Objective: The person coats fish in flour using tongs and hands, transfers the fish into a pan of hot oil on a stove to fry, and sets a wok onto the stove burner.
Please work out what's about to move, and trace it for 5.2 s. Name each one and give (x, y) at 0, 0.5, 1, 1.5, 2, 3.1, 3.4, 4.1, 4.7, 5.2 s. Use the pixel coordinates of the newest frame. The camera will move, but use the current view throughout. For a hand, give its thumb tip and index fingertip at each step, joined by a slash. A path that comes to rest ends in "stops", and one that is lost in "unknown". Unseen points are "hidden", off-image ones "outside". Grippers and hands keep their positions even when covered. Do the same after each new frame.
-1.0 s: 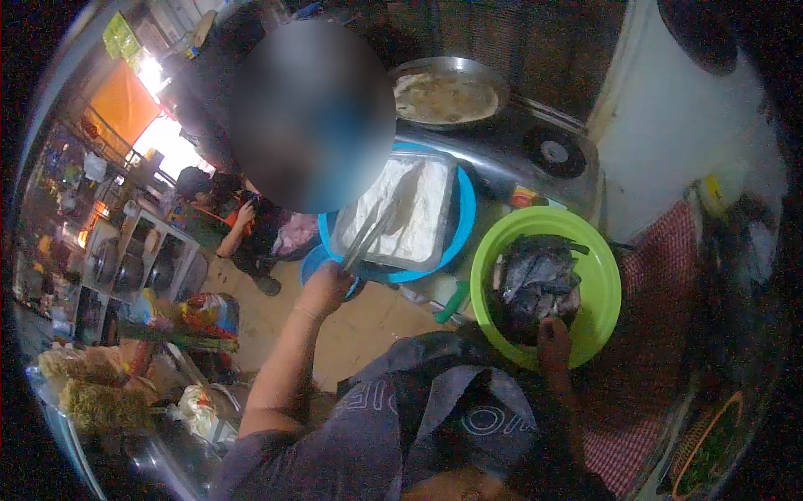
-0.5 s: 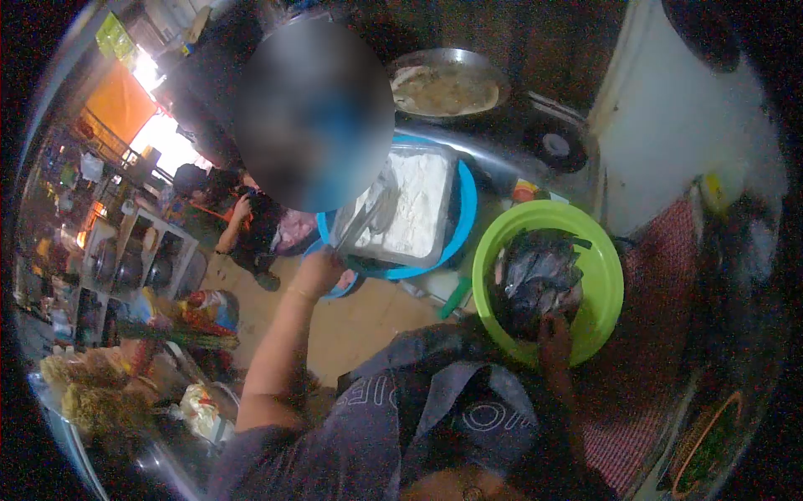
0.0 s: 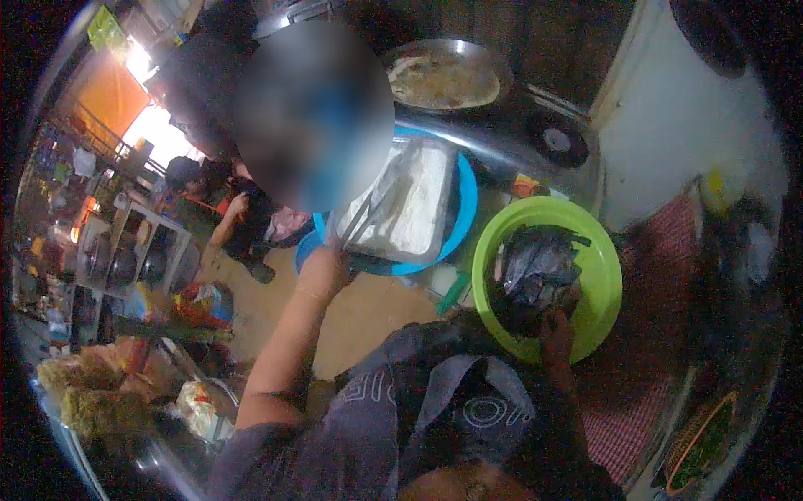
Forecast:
metal tongs with red handle: (363, 212) (342, 196) (436, 91) (470, 96) (460, 103) (432, 102) (444, 103) (392, 138) (361, 197) (389, 191)
flour-coated fish: (394, 192) (370, 153) (467, 73) (491, 85) (483, 83) hidden hidden hidden hidden hidden
large dark empty wok: hidden hidden (722, 264) (722, 264) (722, 264) (722, 264) (722, 264) (722, 264) (722, 264) (732, 283)
left hand: (353, 263)/(344, 253) (327, 252)/(325, 248) (420, 118)/(417, 117) (446, 103)/(443, 104) (441, 100)/(439, 100) (401, 105)/(401, 103) (417, 98)/(416, 98) (376, 167)/(362, 154) (350, 241)/(342, 224) (469, 255)/(466, 233)
right hand: (543, 316)/(547, 315) (542, 335)/(548, 330) (540, 341)/(546, 335) (542, 334)/(547, 329) (542, 337)/(545, 329) (538, 340)/(546, 329) (539, 345)/(549, 329) (538, 337)/(545, 328) (579, 320)/(595, 311) (718, 325)/(725, 321)

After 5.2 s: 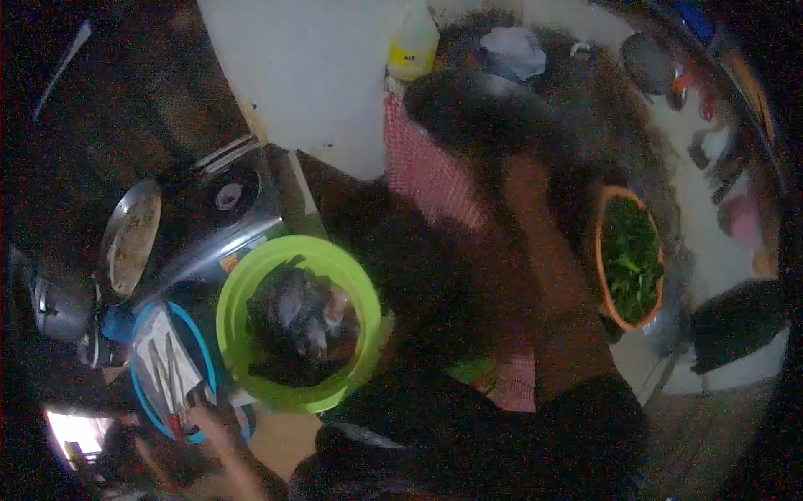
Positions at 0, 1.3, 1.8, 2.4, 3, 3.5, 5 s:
metal tongs with red handle: (169, 382) (175, 400) stops
large dark empty wok: (483, 115) (291, 152) (209, 188) (224, 185) (226, 185) (224, 185) (170, 484)
left hand: (218, 393)/(201, 384) (244, 422)/(230, 418) (288, 446)/(270, 443) (318, 436)/(301, 436) (338, 446)/(321, 447) (354, 450)/(337, 450) outside
right hand: (507, 165)/(512, 151) (323, 148)/(318, 125) (252, 196)/(255, 192) (276, 189)/(276, 186) (277, 179)/(274, 176) (282, 170)/(273, 168) outside

